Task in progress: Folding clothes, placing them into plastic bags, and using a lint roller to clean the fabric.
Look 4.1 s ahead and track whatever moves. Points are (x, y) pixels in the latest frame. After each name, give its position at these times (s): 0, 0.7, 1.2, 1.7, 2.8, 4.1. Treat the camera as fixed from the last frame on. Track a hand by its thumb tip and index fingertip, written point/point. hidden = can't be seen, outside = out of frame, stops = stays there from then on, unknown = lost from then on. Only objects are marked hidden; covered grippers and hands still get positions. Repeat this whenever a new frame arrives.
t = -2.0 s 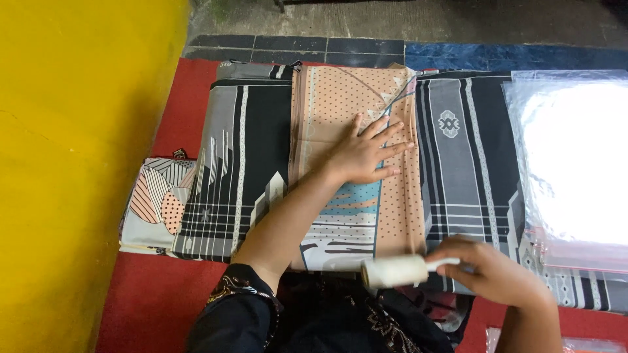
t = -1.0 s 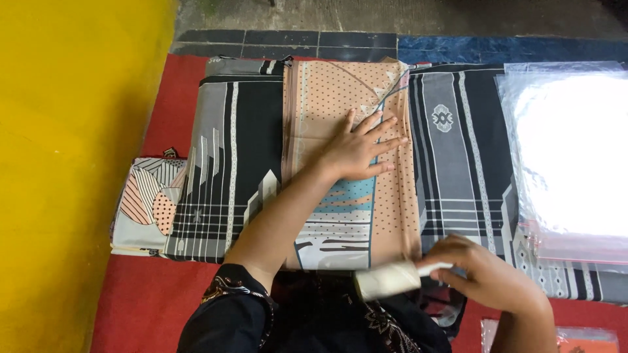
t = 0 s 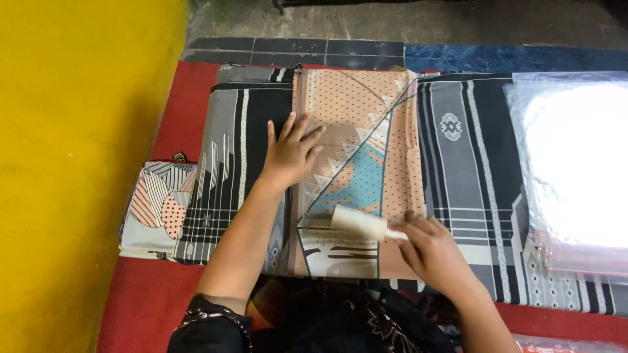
white lint roller: (364, 225) (326, 288) (320, 284) (321, 270) (395, 171) (413, 186)
left hand: (321, 146)/(323, 130) (305, 141)/(307, 127) (303, 139)/(304, 127) (300, 140)/(302, 127) (331, 180)/(322, 153) (328, 183)/(325, 156)
right hand: (402, 244)/(392, 227) (361, 281)/(356, 279) (362, 273)/(351, 275) (366, 275)/(355, 272) (392, 216)/(392, 200) (409, 232)/(410, 218)

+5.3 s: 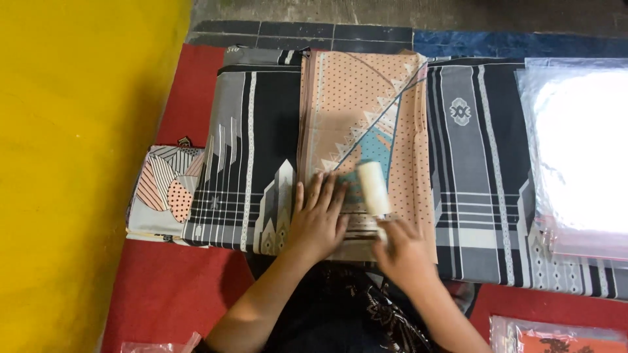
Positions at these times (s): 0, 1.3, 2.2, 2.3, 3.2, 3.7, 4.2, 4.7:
white lint roller: (374, 193) (383, 215) (415, 216) (382, 217) (302, 199) (313, 157) (331, 146) (378, 149)
left hand: (347, 213)/(340, 180) (342, 215)/(338, 180) (336, 195)/(333, 168) (332, 186)/(331, 157) (322, 119)/(326, 115) (302, 97)/(313, 92) (297, 94)/(312, 89) (322, 132)/(317, 109)
right hand: (380, 240)/(379, 220) (391, 264)/(389, 247) (409, 268)/(412, 248) (387, 264)/(385, 247) (321, 246)/(311, 227) (317, 200)/(310, 192) (335, 191)/(329, 175) (382, 196)/(378, 189)

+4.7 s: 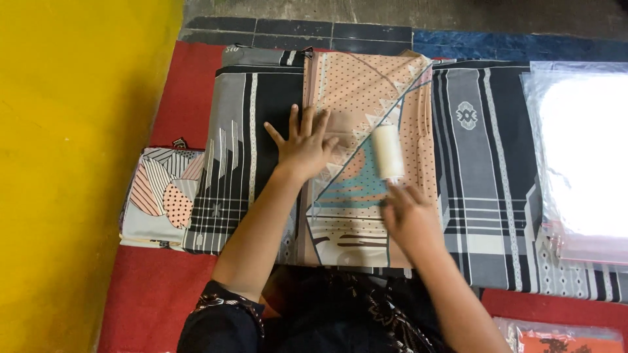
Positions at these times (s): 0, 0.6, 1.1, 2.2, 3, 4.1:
white lint roller: (389, 156) (364, 173) (390, 178) (424, 181) (454, 188) (417, 198)
left hand: (331, 137)/(327, 113) (347, 183)/(341, 153) (345, 186)/(336, 155) (346, 200)/(340, 168) (345, 200)/(337, 167) (342, 199)/(334, 167)
right hand: (391, 204)/(387, 197) (371, 222)/(365, 202) (392, 225)/(390, 204) (418, 230)/(421, 214) (446, 234)/(456, 220) (413, 243)/(423, 229)

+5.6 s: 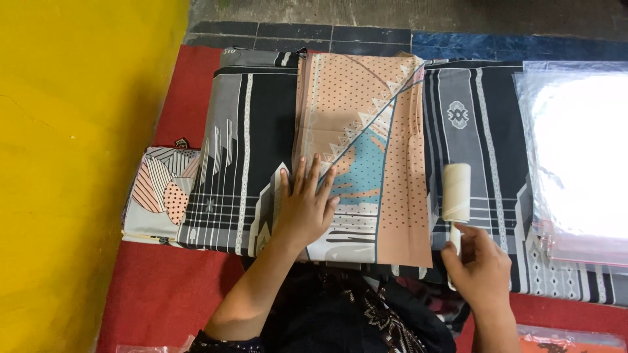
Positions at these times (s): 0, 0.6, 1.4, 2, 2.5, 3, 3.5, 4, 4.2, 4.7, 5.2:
white lint roller: (455, 199) (396, 251) (407, 266) (413, 240) (389, 234) (354, 246) (340, 260) (324, 256) (328, 187) (325, 194) (332, 206)
left hand: (337, 198)/(334, 167) (341, 226)/(338, 192) (359, 221)/(355, 191) (358, 208)/(355, 185) (315, 136)/(321, 127) (311, 133)/(317, 119) (306, 127)/(309, 117) (305, 126)/(309, 118) (306, 126)/(310, 118) (301, 130)/(313, 115) (304, 130)/(313, 113)
right hand: (450, 247)/(459, 229) (441, 260)/(426, 244) (441, 269)/(430, 258) (451, 251)/(438, 238) (431, 246)/(416, 231) (397, 245)/(381, 241) (386, 206)/(376, 196) (371, 204)/(363, 195) (365, 204)/(357, 197) (366, 208)/(356, 201) (374, 219)/(361, 216)

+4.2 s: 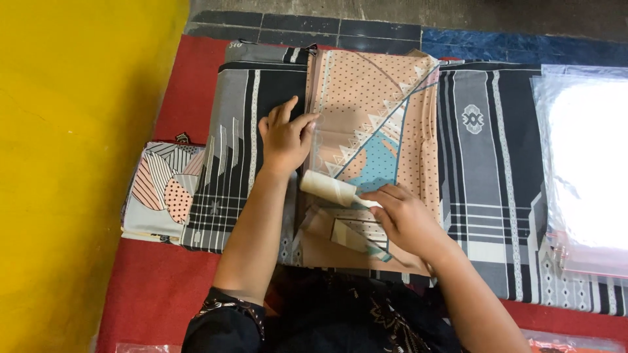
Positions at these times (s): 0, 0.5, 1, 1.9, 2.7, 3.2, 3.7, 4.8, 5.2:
white lint roller: (334, 190) (331, 197) (337, 210) (334, 255) (369, 226) (433, 203) (440, 208) (427, 219) (425, 221)
left hand: (311, 125)/(315, 117) (305, 130)/(318, 114) (309, 130)/(318, 113) (311, 129)/(319, 112) (311, 134)/(309, 110) (317, 241)/(307, 207) (315, 242)/(302, 194) (314, 248)/(296, 197) (309, 255)/(300, 208)
right hand: (372, 208)/(363, 201) (373, 213)/(362, 205) (381, 224)/(368, 220) (378, 246)/(368, 250) (405, 254)/(396, 235) (426, 243)/(442, 229) (423, 256)/(438, 251) (428, 263)/(432, 257) (426, 263)/(430, 260)

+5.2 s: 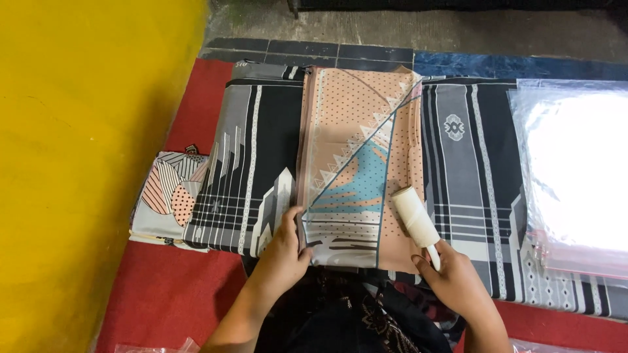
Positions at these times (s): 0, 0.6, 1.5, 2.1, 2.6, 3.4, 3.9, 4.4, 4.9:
white lint roller: (417, 222) (518, 181) (434, 241) (443, 212) (398, 198) (403, 169) (421, 109) (388, 188) (423, 81)
peach and teal patterned scarf: (360, 169) (365, 146) (360, 173) stops
left hand: (307, 252)/(299, 207) (294, 180)/(295, 160) (306, 264)/(315, 251) (310, 265)/(313, 256) (400, 282)/(421, 252) (404, 280)/(418, 258) (392, 287)/(425, 255) (393, 284)/(423, 251) (390, 290)/(425, 254)
right hand: (418, 262)/(422, 259) (459, 206)/(459, 206) (424, 275)/(436, 287) (448, 251)/(459, 241) (432, 205)/(426, 198) (434, 182)/(430, 172) (450, 128)/(447, 118) (420, 196)/(415, 189) (448, 107)/(446, 95)

